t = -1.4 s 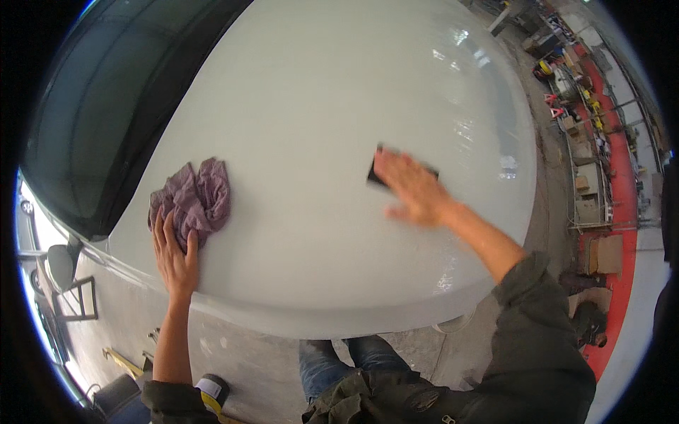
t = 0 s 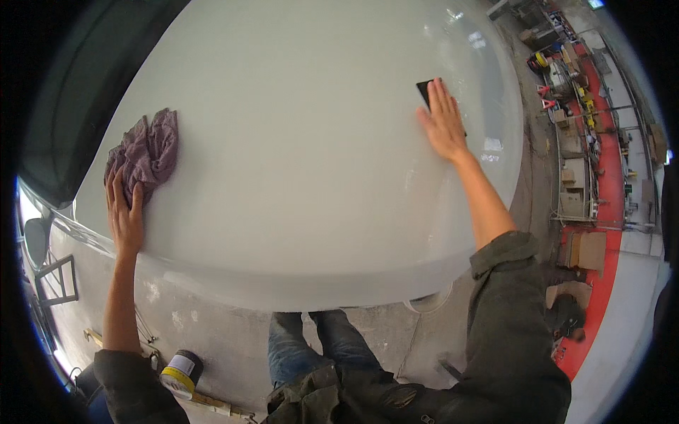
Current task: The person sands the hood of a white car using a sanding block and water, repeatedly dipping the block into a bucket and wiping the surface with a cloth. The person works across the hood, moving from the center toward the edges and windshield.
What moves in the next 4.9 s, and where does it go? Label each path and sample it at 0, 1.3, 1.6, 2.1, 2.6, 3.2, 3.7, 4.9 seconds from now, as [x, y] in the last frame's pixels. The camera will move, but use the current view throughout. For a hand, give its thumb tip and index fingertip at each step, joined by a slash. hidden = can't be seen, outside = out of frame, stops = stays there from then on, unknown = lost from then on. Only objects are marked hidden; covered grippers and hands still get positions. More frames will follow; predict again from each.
black sanding block: [439, 107] [341, 121] [329, 165] [312, 221] [275, 137] [282, 142] [308, 71] [391, 76]
purple cloth: [144, 156] [144, 161] [142, 167] [138, 170] [142, 167] [141, 167] [146, 160] [149, 156]
left hand: [135, 190]/[119, 172] [146, 186]/[127, 168] [150, 189]/[130, 171] [146, 189]/[126, 171] [148, 186]/[128, 169] [148, 188]/[129, 171] [145, 186]/[126, 168] [141, 187]/[123, 169]
right hand: [412, 122]/[428, 90] [310, 150]/[315, 104] [320, 216]/[299, 172] [298, 261]/[277, 213] [258, 175]/[250, 130] [269, 182]/[256, 136] [282, 104]/[280, 62] [365, 101]/[368, 66]

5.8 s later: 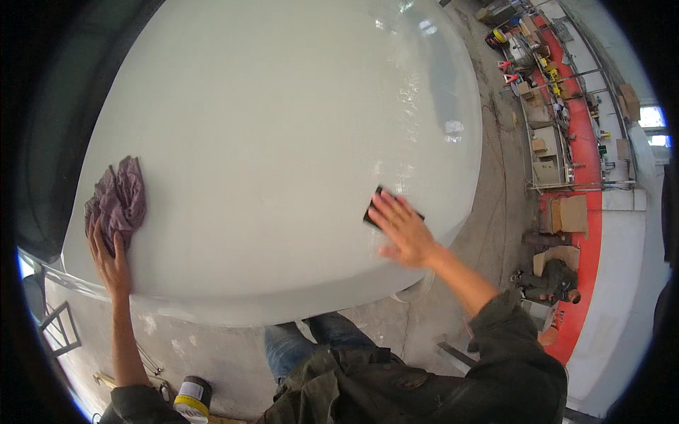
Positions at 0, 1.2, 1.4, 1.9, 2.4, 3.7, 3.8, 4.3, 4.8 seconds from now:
black sanding block: [393, 213] [373, 222] [289, 228] [142, 118] [116, 146] [109, 194] [105, 205] [105, 220] [100, 198]
purple cloth: [117, 202] [313, 103] stops
left hand: [112, 235]/[96, 220] [312, 167]/[302, 127] [166, 215]/[152, 186] [115, 248]/[101, 212] [97, 254]/[87, 228] [100, 264]/[93, 235] [99, 262]/[92, 234] [98, 262]/[91, 237] [90, 252]/[88, 243]
right hand: [373, 238]/[369, 194] [352, 253]/[354, 209] [272, 273]/[266, 222] [124, 143]/[130, 102] [105, 172]/[107, 131] [107, 213]/[103, 192] [105, 226]/[101, 203] [104, 240]/[101, 207] [93, 216]/[99, 183]

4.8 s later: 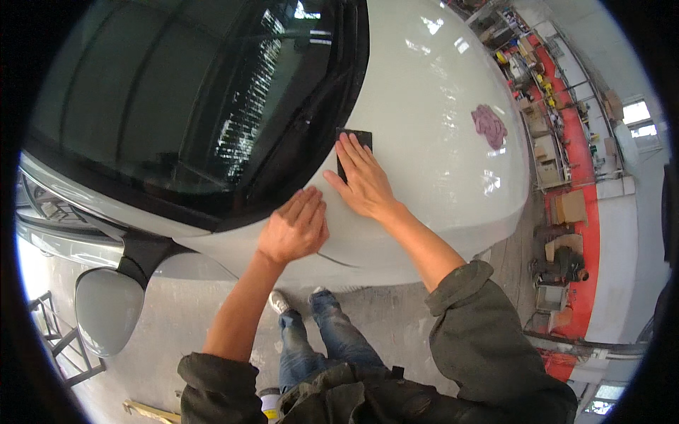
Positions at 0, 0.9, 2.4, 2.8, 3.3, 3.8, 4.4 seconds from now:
black sanding block: [354, 156] [386, 90] [352, 190] [359, 141] [372, 111] [381, 82] [378, 91]
left hand: [319, 217]/[317, 205] [320, 221]/[322, 207] [309, 217]/[310, 194] [302, 219]/[307, 194] [298, 227]/[302, 201] [301, 222]/[307, 198] [305, 217]/[305, 195]
right hand: [326, 175]/[340, 142] [354, 98]/[377, 77] [336, 231]/[334, 183] [342, 178]/[343, 135] [356, 143]/[357, 104] [364, 102]/[367, 72] [349, 106]/[362, 77]

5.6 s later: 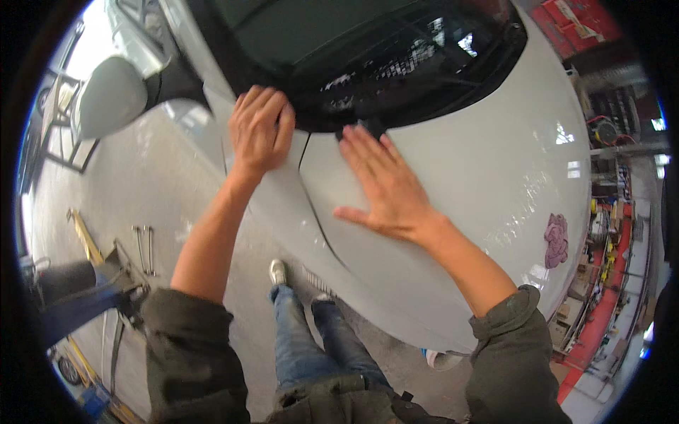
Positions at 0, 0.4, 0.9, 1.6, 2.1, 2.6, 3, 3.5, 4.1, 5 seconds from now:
black sanding block: [370, 159] [345, 157] [341, 180] [326, 194] [336, 183] [357, 214] [405, 235] [346, 159] [376, 154] [425, 181]
left hand: [288, 109]/[282, 114] [287, 107]/[282, 111] [286, 112]/[280, 114] [289, 114]/[282, 118] [295, 110]/[288, 114] [288, 113]/[282, 115] [268, 111]/[264, 115] [287, 109]/[282, 111] [281, 114]/[276, 115] [277, 115]/[272, 116]
right hand: [336, 211]/[347, 143] [319, 211]/[320, 145] [294, 210]/[322, 154] [280, 202]/[314, 152] [284, 190]/[317, 141] [326, 245]/[331, 188] [371, 271]/[384, 219] [306, 206]/[329, 138] [335, 194]/[351, 128] [388, 222]/[408, 156]

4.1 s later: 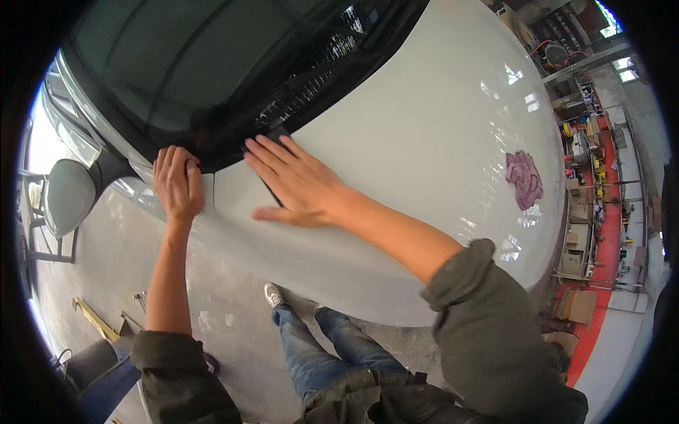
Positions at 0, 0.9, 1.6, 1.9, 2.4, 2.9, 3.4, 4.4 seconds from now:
black sanding block: [280, 166] [338, 173] [339, 148] [381, 195] [356, 205] [382, 102] [380, 140] [435, 103]
left hand: [192, 164]/[190, 166] [187, 167]/[186, 169] [195, 164]/[192, 165] [183, 174]/[180, 174] [186, 179]/[184, 177] [187, 181]/[185, 179] [185, 179]/[183, 179] [196, 180]/[192, 177]
right hand: [255, 216]/[251, 152] [315, 224]/[314, 155] [310, 183]/[319, 128] [361, 239]/[362, 182] [335, 244]/[339, 183] [345, 121]/[372, 87] [346, 166]/[368, 121] [413, 119]/[424, 86]

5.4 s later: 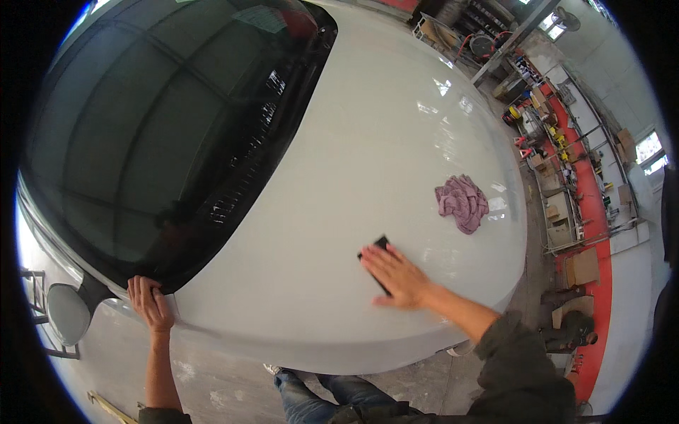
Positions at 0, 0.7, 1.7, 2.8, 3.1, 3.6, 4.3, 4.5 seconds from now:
black sanding block: [382, 265] [424, 221] [357, 163] [322, 179] [251, 281] [303, 261] [341, 215] [329, 174]
left hand: [156, 290]/[153, 289] [156, 284]/[153, 283] [163, 287]/[159, 285] [167, 286]/[164, 286] [166, 279]/[164, 279] [170, 284]/[166, 284] [162, 287]/[159, 286] [166, 279]/[164, 279]
right hand: [370, 303]/[364, 257] [406, 245]/[414, 206] [324, 170]/[350, 138] [302, 219]/[303, 173] [242, 321]/[231, 268] [288, 301]/[282, 245] [322, 246]/[325, 199] [297, 200]/[315, 161]

